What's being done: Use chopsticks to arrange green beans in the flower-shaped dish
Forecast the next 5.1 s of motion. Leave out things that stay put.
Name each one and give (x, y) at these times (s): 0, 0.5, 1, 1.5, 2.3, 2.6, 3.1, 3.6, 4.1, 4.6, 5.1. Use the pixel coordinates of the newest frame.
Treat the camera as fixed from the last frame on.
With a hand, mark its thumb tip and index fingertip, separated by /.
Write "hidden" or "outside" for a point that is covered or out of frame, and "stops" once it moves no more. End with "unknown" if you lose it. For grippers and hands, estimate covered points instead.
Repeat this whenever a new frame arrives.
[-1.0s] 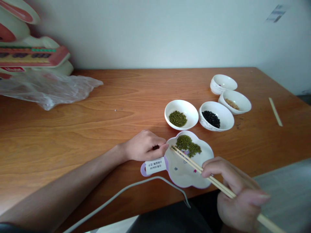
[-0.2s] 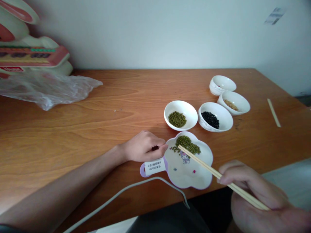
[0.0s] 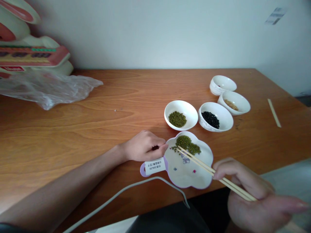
pair of wooden chopsticks: (228, 183) (224, 181) (226, 184) (226, 184) (242, 174) (233, 184) (240, 181) (232, 175) (231, 171) (245, 159) (236, 176)
right hand: outside/(217, 181) (277, 196)/(209, 179) (293, 211)/(212, 181) (289, 202)/(213, 182) outside/(245, 181) outside/(226, 187) outside/(234, 180) (260, 170)/(219, 170) (262, 168)/(219, 167) outside/(246, 161) outside/(221, 174)

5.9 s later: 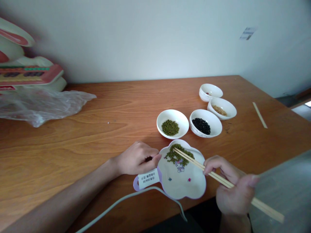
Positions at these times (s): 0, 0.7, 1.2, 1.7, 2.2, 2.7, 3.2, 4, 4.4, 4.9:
pair of wooden chopsticks: (221, 179) (222, 180) (222, 182) (222, 181) (231, 183) (230, 191) (219, 183) (221, 185) (222, 185) (220, 183)
right hand: (259, 183)/(207, 177) (263, 183)/(209, 176) (256, 182)/(207, 179) (255, 181)/(207, 179) outside/(224, 182) outside/(220, 187) (267, 198)/(207, 181) (275, 202)/(209, 184) (278, 203)/(211, 184) (270, 193)/(208, 181)

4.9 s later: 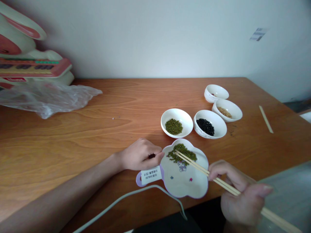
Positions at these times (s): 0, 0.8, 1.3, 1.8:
right hand: (276, 197)/(211, 182) (281, 206)/(209, 183) (279, 200)/(213, 185) unknown

